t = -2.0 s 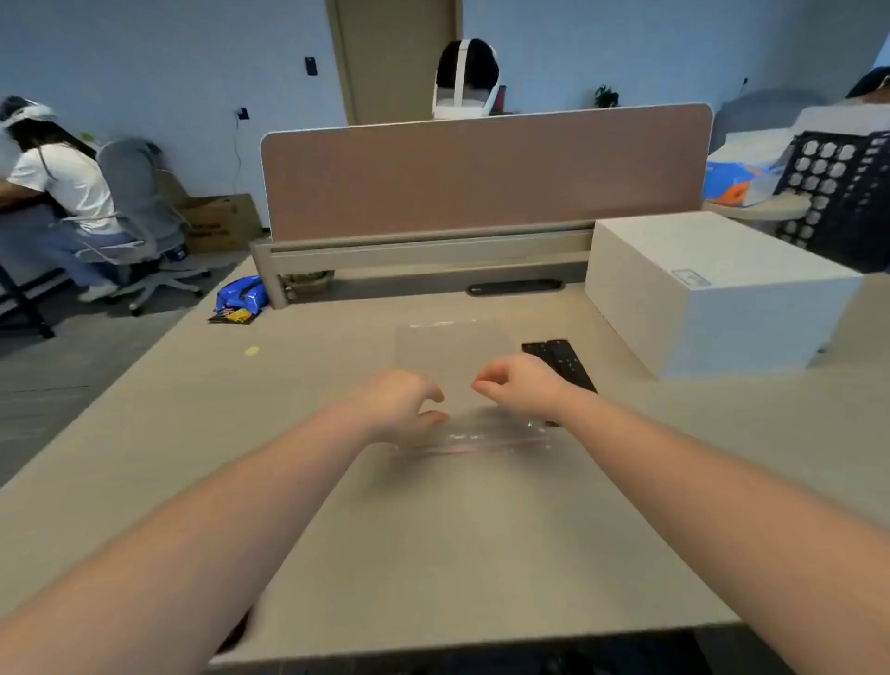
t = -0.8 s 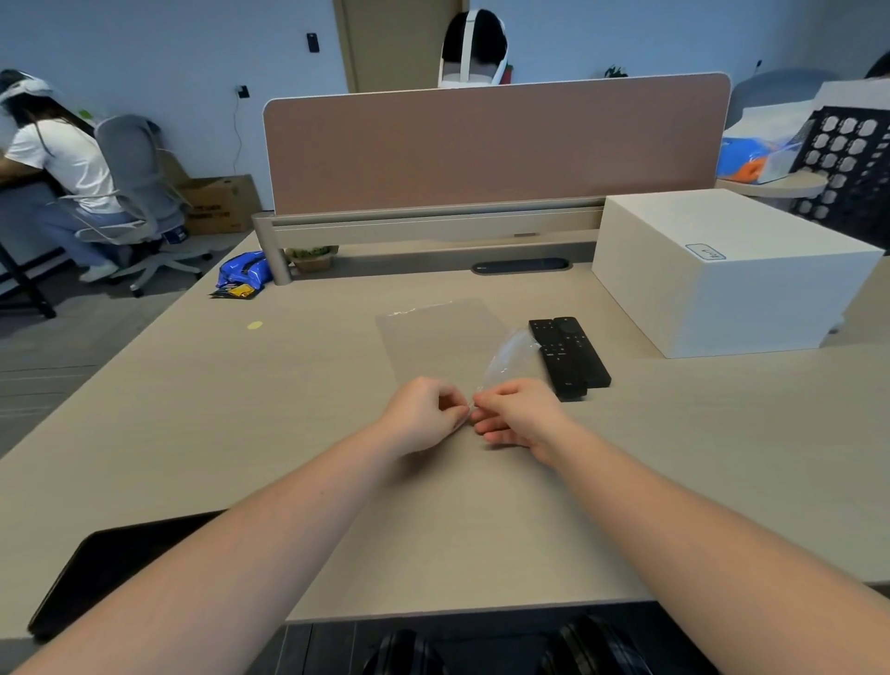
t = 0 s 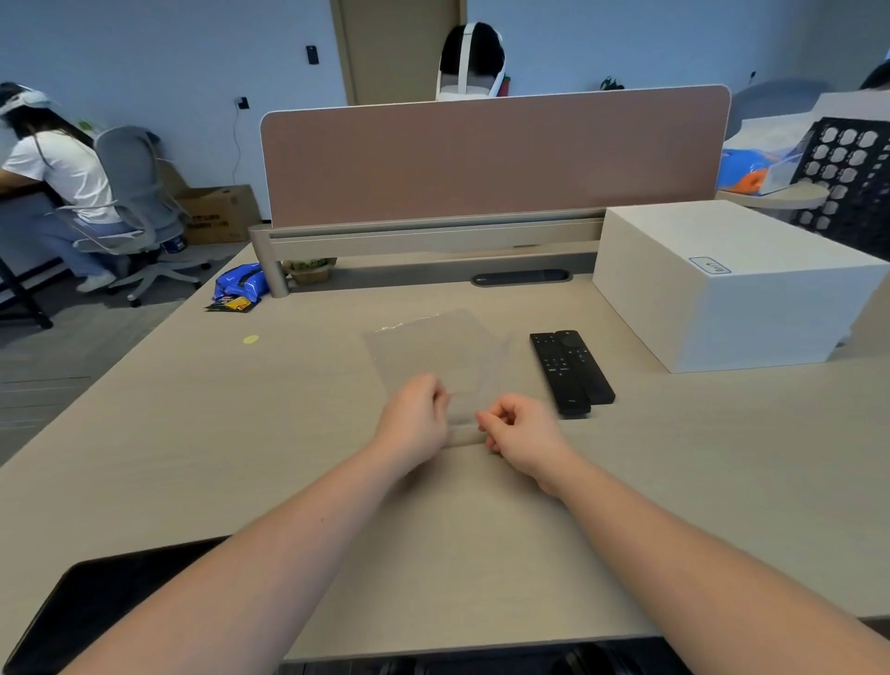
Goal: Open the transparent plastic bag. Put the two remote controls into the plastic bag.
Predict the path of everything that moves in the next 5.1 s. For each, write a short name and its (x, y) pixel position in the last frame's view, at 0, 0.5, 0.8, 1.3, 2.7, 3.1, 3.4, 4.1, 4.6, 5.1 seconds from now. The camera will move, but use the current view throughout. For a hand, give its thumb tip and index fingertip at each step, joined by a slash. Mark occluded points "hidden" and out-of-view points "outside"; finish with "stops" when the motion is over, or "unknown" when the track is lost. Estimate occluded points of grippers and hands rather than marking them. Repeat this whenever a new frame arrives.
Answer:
black remote control: (558, 373) (558, 373) (558, 373) (559, 367) (485, 395) (460, 381) (428, 372) (415, 359) stops
left hand: (443, 392)/(440, 402) (396, 368)/(408, 374) (406, 381)/(406, 368) (421, 399)/(442, 377) (418, 384)/(450, 351) (433, 400)/(472, 371) (411, 403)/(452, 369) (402, 404)/(443, 369) (410, 407)/(448, 359) (415, 408)/(446, 354)
right hand: (480, 414)/(486, 427) (514, 416)/(505, 425) (501, 396)/(510, 422) (550, 397)/(578, 398) (504, 407)/(505, 395) (459, 400)/(477, 393) (446, 411)/(453, 411) (471, 403)/(449, 392) (567, 390)/(588, 376) (597, 380)/(598, 382)

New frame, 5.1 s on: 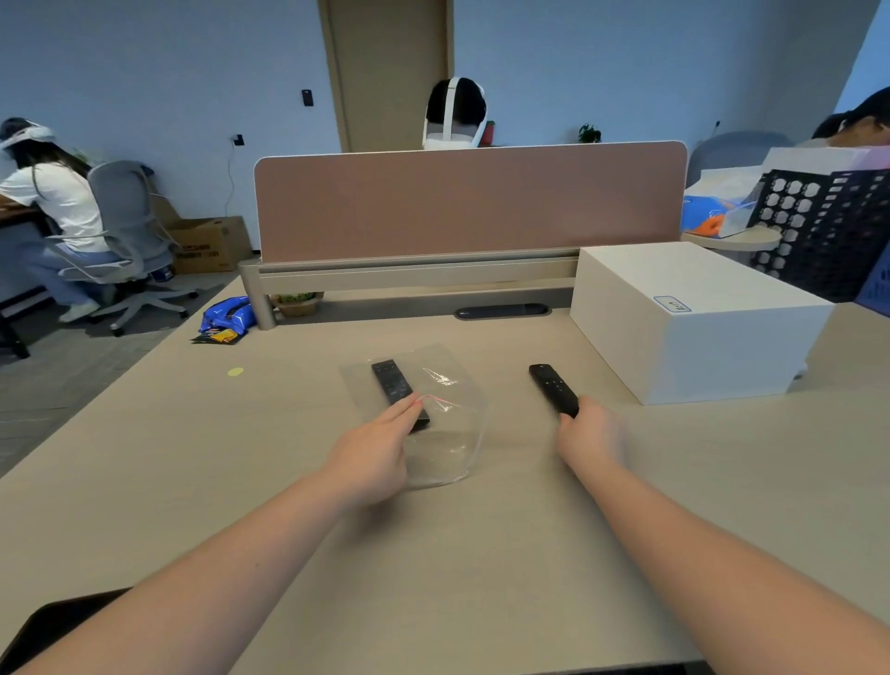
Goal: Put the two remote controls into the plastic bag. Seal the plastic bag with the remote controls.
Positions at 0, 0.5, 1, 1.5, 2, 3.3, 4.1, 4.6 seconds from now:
black remote control: (559, 394) (482, 410) (469, 441) (443, 418) (441, 412) (421, 394) stops
left hand: (395, 441)/(426, 388) (400, 446)/(415, 381) (426, 459)/(437, 382) (386, 450)/(423, 388) (387, 449)/(436, 396) (398, 481)/(389, 477) (359, 447)/(368, 457) (386, 444)/(372, 453)
right hand: (572, 412)/(573, 414) (513, 425)/(505, 414) (475, 446)/(485, 452) (448, 443)/(461, 434) (471, 446)/(467, 441) (513, 432)/(469, 398) (433, 471)/(427, 438) (418, 458)/(422, 455)

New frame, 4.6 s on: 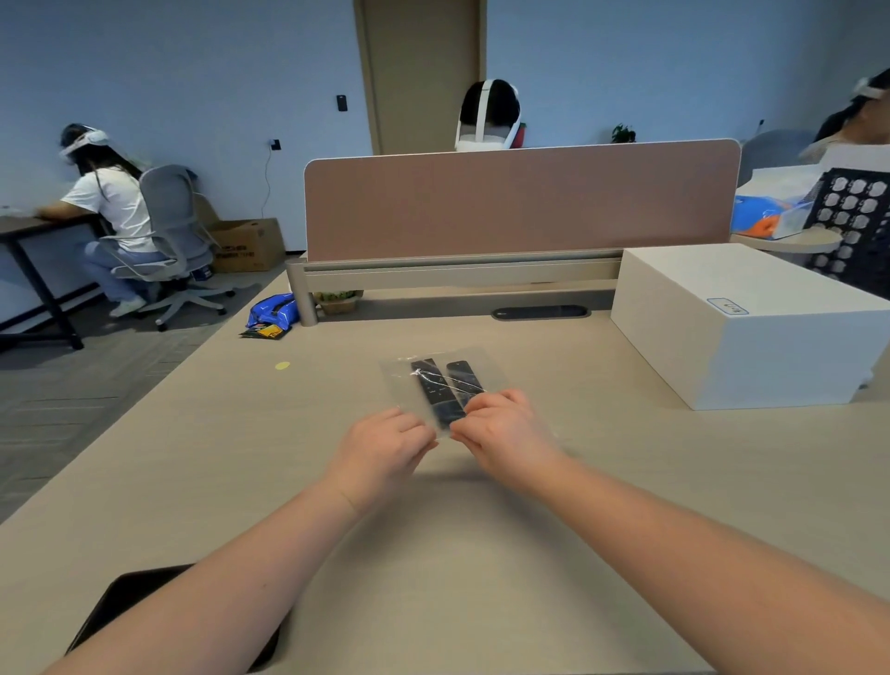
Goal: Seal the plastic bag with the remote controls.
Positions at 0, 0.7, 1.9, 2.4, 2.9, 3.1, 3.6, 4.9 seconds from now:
transparent plastic zip bag: (458, 404) (460, 405) (458, 405) (460, 404) (463, 414) (466, 418) (464, 416) (587, 352)
black remote control: (438, 392) (438, 392) (438, 392) (438, 392) (438, 392) (438, 392) (440, 390) (582, 334)
black remote control: (470, 388) (470, 388) (470, 388) (470, 388) (470, 388) (470, 388) (474, 391) (604, 337)
left hand: (436, 438)/(421, 447) (443, 441)/(431, 448) (435, 439)/(428, 452) (435, 445)/(424, 458) (423, 478)/(418, 489) (439, 495)/(436, 467) (455, 423)/(427, 387) (599, 367)/(574, 350)
right hand: (464, 454)/(469, 451) (452, 445)/(458, 454) (485, 446)/(485, 455) (558, 448)/(548, 456) (556, 451)/(543, 449) (585, 447)/(549, 423) (518, 397)/(532, 383) (634, 351)/(626, 341)

